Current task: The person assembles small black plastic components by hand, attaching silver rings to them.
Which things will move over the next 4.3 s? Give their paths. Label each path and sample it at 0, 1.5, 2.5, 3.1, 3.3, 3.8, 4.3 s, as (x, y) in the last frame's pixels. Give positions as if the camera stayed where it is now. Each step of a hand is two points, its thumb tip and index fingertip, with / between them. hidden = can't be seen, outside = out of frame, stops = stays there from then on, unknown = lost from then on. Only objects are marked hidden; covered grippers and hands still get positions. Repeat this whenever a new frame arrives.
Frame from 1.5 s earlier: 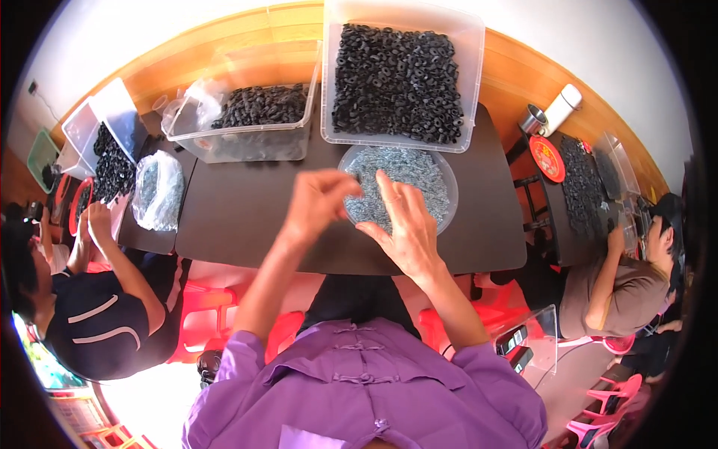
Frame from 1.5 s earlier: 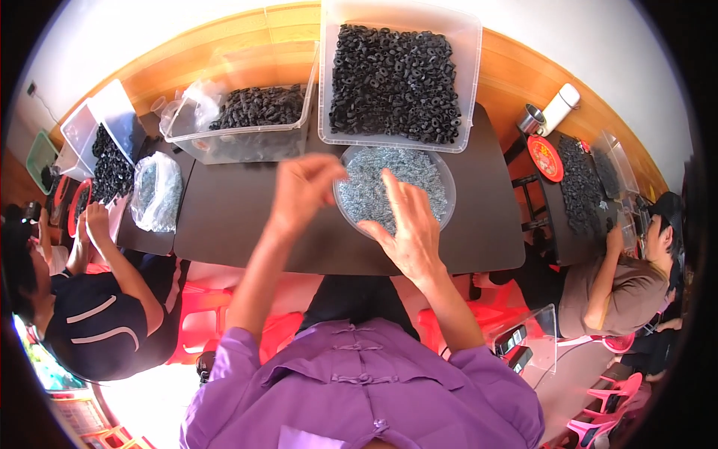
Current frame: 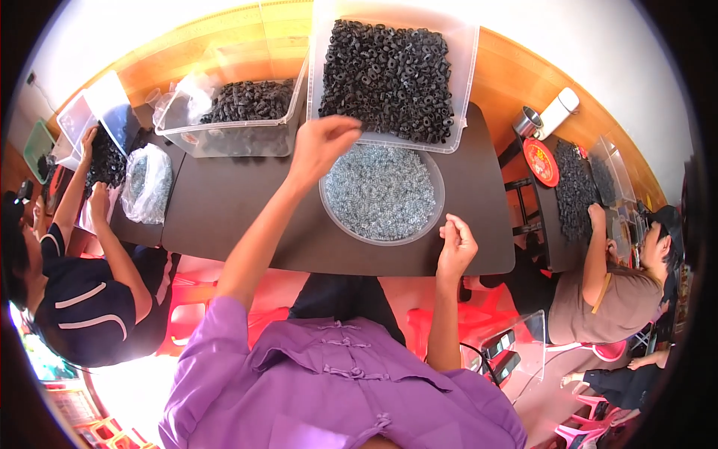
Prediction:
small black plastic component: (360, 127) (358, 213) (349, 213) (352, 215) (355, 216) stops
left hand: (356, 135)/(355, 129) (356, 219)/(358, 207) (349, 219)/(349, 212) (351, 221)/(352, 214) (353, 221)/(354, 214) stops
right hand: (450, 221)/(449, 215) (366, 213)/(369, 209) (398, 126)/(395, 116) (393, 116)/(398, 116) (379, 140)/(380, 137) (360, 212)/(356, 209) (371, 212)/(370, 207)

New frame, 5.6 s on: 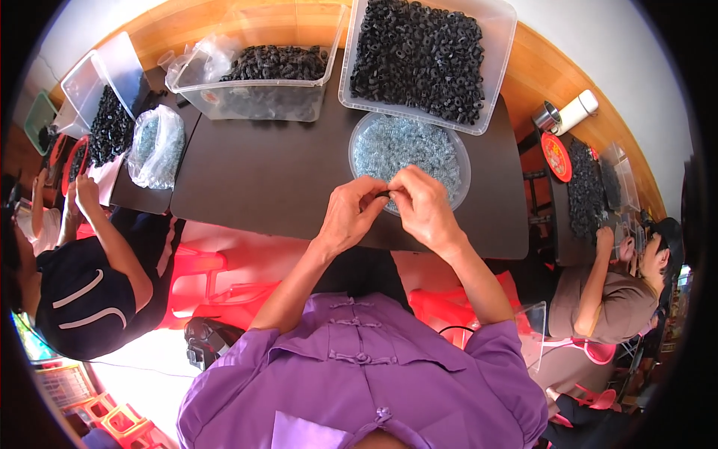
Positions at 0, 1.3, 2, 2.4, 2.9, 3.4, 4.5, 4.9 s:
small black plastic component: (381, 194) (379, 193) (351, 156) hidden hidden hidden hidden hidden
small black plastic component: (388, 194) (381, 196) (353, 156) hidden hidden hidden hidden hidden
left hand: (383, 199)/(384, 189) (375, 195)/(378, 195) (348, 160)/(350, 156) (268, 47)/(243, 27) (335, 196)/(310, 161) (342, 204)/(321, 166) unknown
right hand: (397, 191)/(398, 187) (377, 204)/(386, 186) (374, 193)/(385, 153) (431, 187)/(440, 169) (447, 35)/(473, 19) (419, 25)/(435, 14) (432, 29)/(446, 14) (433, 29)/(446, 23)

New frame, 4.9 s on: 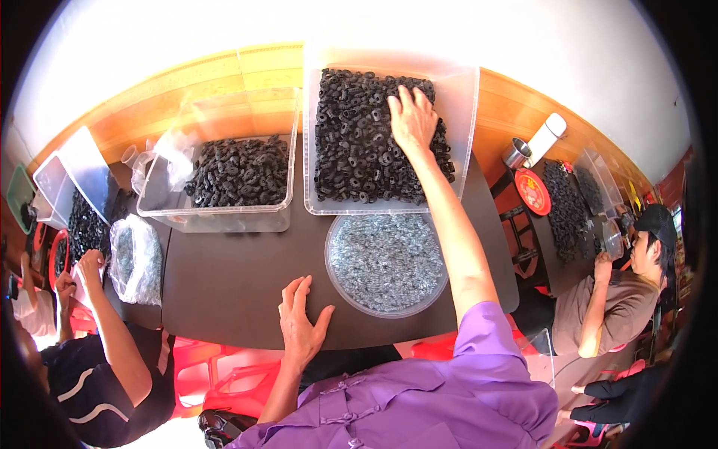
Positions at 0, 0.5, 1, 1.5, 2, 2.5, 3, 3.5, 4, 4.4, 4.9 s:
small black plastic component: hidden hidden hidden hidden hidden hidden hidden (396, 226) (370, 297) (349, 303) (350, 301)
left hand: (330, 310)/(309, 278) (330, 309)/(310, 279) (332, 310)/(312, 280) (331, 308)/(313, 280) (330, 309)/(312, 280) (331, 306)/(314, 278) (329, 305)/(312, 277) (327, 304)/(314, 279) (370, 303)/(369, 288) (346, 302)/(349, 297) (349, 305)/(350, 295)
right hand: (391, 97)/(403, 86) (329, 116)/(337, 95) (321, 95)/(332, 77) (331, 123)/(340, 102) (392, 115)/(401, 100) (413, 137)/(415, 124) (400, 211)/(407, 197) (400, 233)/(397, 220) (375, 302)/(378, 294) (398, 254)/(399, 243) (400, 262)/(400, 254)

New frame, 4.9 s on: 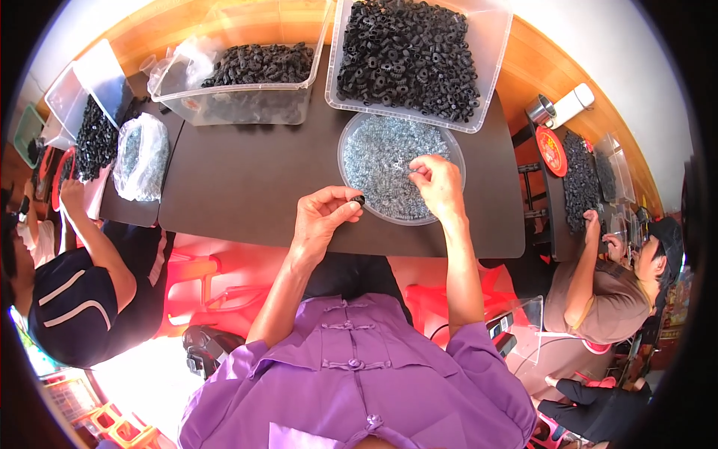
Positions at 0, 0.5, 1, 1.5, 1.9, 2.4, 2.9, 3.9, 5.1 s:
small black plastic component: (358, 200) (377, 193) (377, 198) (367, 192) (365, 193) (362, 193) (359, 193) (381, 204) (376, 201)
small silver ring: (406, 169) (394, 183) (383, 192) hidden hidden hidden hidden hidden hidden
left hand: (356, 203)/(359, 193) (375, 198)/(377, 187) (376, 202)/(377, 192) (365, 196)/(367, 187) (363, 196)/(365, 188) unknown
right hand: (414, 176)/(414, 168) (402, 181)/(397, 177) (389, 195)/(386, 185) (403, 169)/(398, 162) (437, 99)/(436, 94) (433, 96)/(433, 90) (457, 83)/(447, 80) (393, 205)/(390, 193) (388, 200)/(390, 192)

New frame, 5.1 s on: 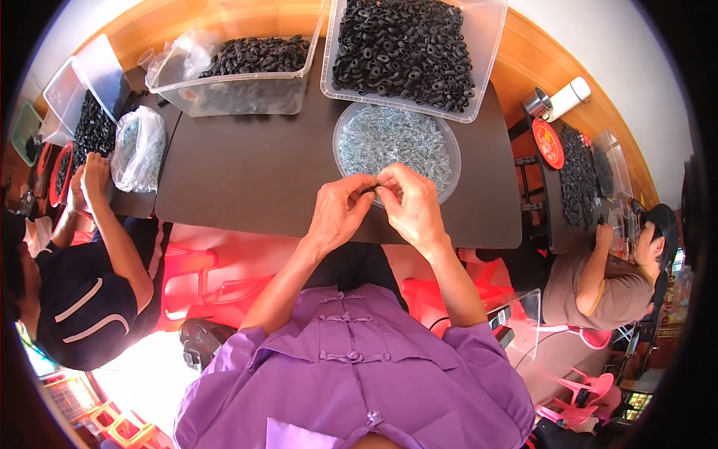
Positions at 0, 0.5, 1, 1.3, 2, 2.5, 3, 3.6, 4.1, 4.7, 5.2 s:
small black plastic component: hidden hidden hidden hidden hidden hidden hidden (361, 157) (359, 167) (376, 182) (367, 181)
small silver ring: hidden hidden hidden hidden hidden hidden hidden hidden (416, 152) (383, 181) hidden
left hand: (368, 195)/(373, 182) (373, 194)/(372, 183) (374, 190)/(379, 192) (373, 189)/(377, 191) (250, 31)/(241, 21) (429, 100)/(428, 92) (423, 94)/(427, 85) (358, 158)/(364, 149) (352, 167)/(358, 158) (372, 185)/(375, 174) (369, 184)/(372, 178)
right hand: (382, 188)/(384, 180) (374, 203)/(380, 178) (378, 199)/(385, 175) (379, 199)/(383, 179) (423, 192)/(436, 176) (459, 201)/(459, 190) (452, 202)/(453, 192) (419, 172)/(422, 163) (417, 152)/(416, 149) (387, 181)/(391, 176) (431, 125)/(431, 111)

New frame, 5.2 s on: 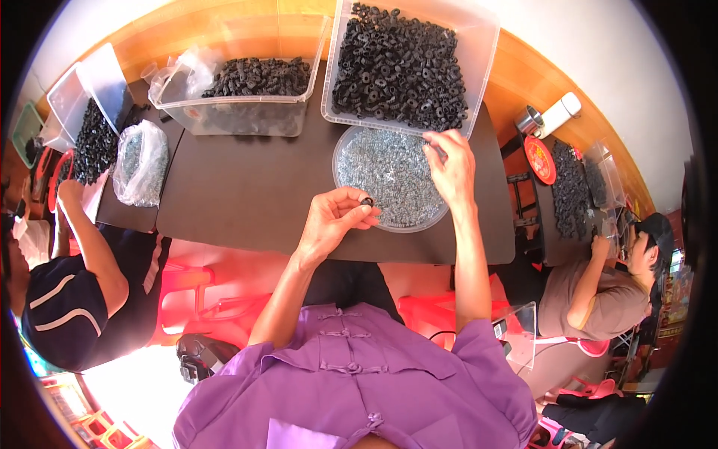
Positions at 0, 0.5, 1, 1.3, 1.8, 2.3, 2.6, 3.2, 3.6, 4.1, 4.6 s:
small black plastic component: hidden hidden (379, 197) (372, 203) (371, 207) (369, 207) (360, 205) (366, 212) hidden hidden hidden
left hand: (369, 206)/(371, 200) (364, 207)/(366, 204) (364, 206)/(366, 198) (365, 211)/(368, 201) (366, 214)/(367, 204) (365, 213)/(365, 203) (354, 213)/(355, 205) (364, 215)/(365, 216) (358, 214)/(363, 216) (253, 71)/(240, 56) (363, 129)/(366, 111)
right hand: (427, 149)/(428, 136) (428, 139)/(429, 129) (379, 197)/(377, 190) (376, 203)/(373, 195) (376, 207)/(378, 201) (377, 208)/(380, 202) (363, 225)/(366, 197) (363, 222)/(368, 201) (360, 222)/(360, 205) (422, 207)/(432, 191) (455, 223)/(460, 209)

